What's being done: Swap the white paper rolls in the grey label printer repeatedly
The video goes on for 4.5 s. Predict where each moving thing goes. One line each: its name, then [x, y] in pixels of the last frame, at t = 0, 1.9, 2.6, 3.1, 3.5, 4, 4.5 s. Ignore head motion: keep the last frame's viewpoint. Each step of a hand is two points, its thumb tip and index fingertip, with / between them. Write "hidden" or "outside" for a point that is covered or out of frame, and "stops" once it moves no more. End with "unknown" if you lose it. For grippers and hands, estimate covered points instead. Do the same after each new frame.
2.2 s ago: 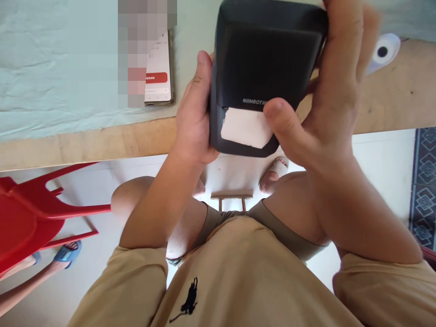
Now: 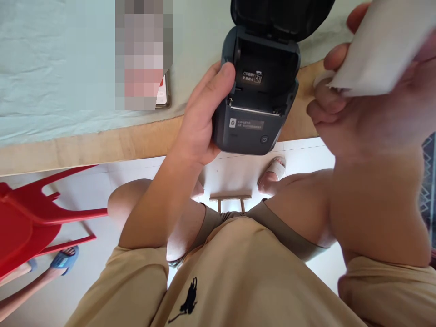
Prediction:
thick white paper roll: [323, 84] [314, 56] [261, 91] [259, 92] [255, 117] [251, 137] [249, 125]
left hand: [230, 66]/[256, 67] [238, 66]/[258, 62] [233, 69]/[243, 58] [254, 106]/[243, 42] [258, 116]/[237, 25] [250, 103]/[245, 57] [212, 63]/[237, 36]

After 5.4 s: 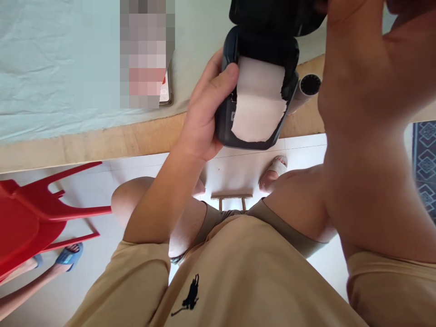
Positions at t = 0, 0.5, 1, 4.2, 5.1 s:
grey label printer: [259, 87] [255, 90] [254, 87] [248, 87] [251, 78]
thick white paper roll: [261, 84] [261, 85] [404, 25] hidden hidden
thin white paper roll: [304, 92] [304, 92] [304, 92] [275, 57] [254, 78]
left hand: [234, 68]/[254, 51] [236, 72]/[250, 52] [233, 62]/[245, 52] [232, 68]/[239, 38] [246, 89]/[230, 32]

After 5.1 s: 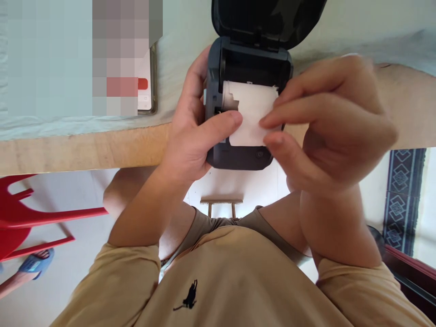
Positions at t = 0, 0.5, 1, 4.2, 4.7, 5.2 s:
grey label printer: [247, 104] [251, 106] [251, 106] [248, 116] [244, 117] [244, 119]
thin white paper roll: hidden hidden [255, 140] hidden [293, 116] [293, 120]
left hand: [240, 116]/[224, 48] [247, 134]/[231, 44] [245, 137]/[218, 43] [211, 89]/[253, 77] [207, 84]/[248, 69] [204, 88]/[241, 88]

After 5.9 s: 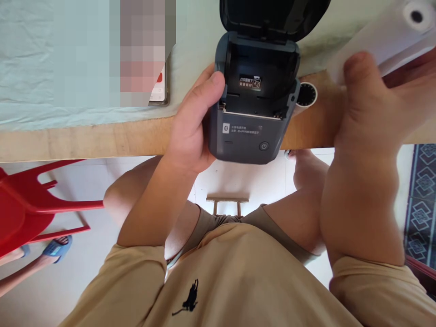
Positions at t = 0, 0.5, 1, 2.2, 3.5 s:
thick white paper roll: hidden hidden [275, 72] [261, 97] [256, 135]
left hand: [218, 68]/[243, 67] [233, 72]/[250, 48] [233, 72]/[242, 53] [250, 114]/[240, 39] [215, 56]/[256, 55]

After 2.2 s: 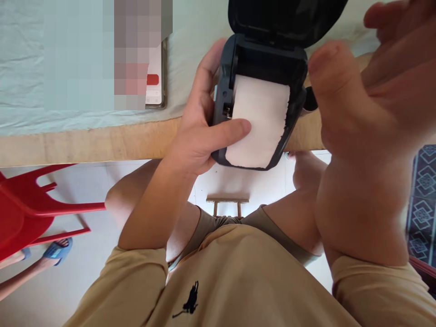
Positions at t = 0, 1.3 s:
thick white paper roll: [260, 104] [255, 142]
left hand: [249, 119]/[238, 41] [212, 60]/[254, 58]

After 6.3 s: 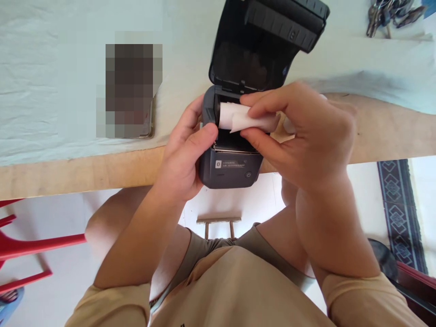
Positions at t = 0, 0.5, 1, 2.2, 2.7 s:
thin white paper roll: [248, 118] [239, 130] [228, 130] [237, 166] [238, 178]
left hand: [211, 124]/[216, 95] [209, 125]/[217, 96] [209, 131]/[211, 96] [228, 162]/[205, 88] [234, 155]/[227, 110]
right hand: [257, 136]/[255, 113] [270, 134]/[255, 102] [244, 163]/[231, 145] [260, 154]/[252, 123] [254, 161]/[265, 95]

